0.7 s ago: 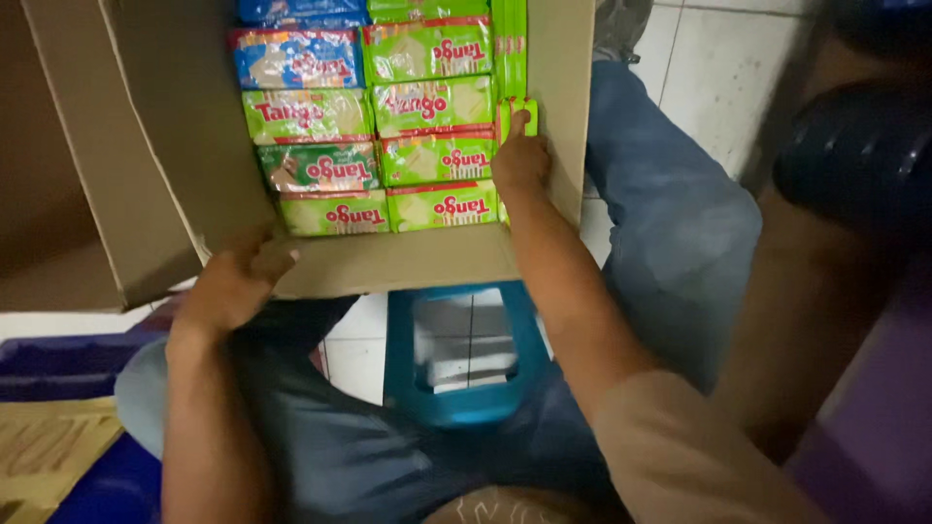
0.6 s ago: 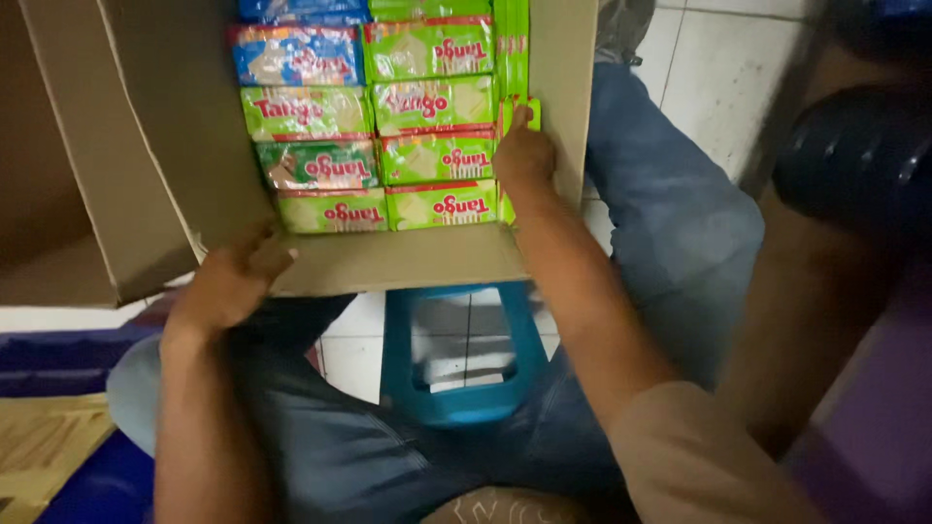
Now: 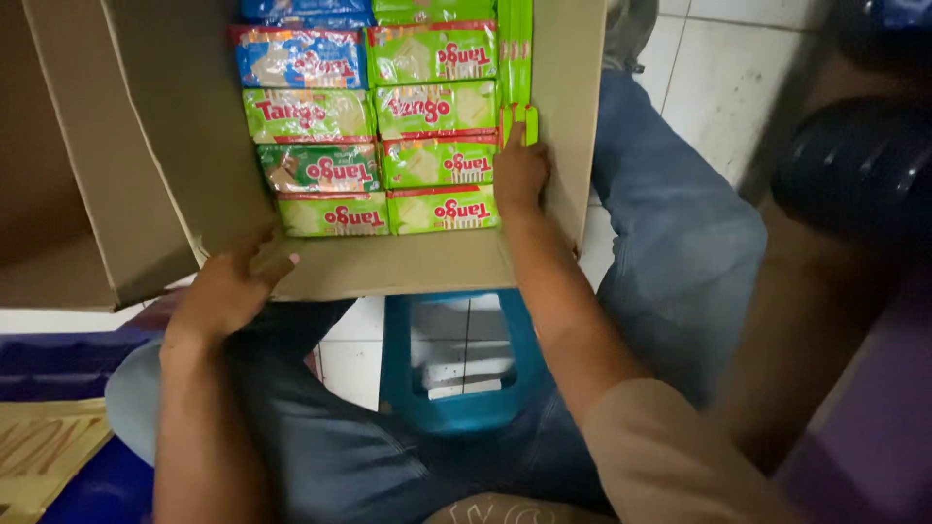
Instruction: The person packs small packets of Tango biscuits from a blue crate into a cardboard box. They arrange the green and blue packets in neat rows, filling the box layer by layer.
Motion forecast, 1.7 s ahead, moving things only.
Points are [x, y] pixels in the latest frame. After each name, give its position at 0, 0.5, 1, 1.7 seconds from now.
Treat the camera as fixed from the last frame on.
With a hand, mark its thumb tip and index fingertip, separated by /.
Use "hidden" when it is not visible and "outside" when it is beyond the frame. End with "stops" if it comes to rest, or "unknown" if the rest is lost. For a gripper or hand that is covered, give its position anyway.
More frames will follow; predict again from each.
left hand: [297, 254]/[276, 233] [303, 260]/[286, 241] [298, 243]/[285, 216] [289, 259]/[274, 228]
right hand: [499, 154]/[524, 129] [489, 192]/[517, 146] [514, 203]/[525, 169] [505, 210]/[516, 179]

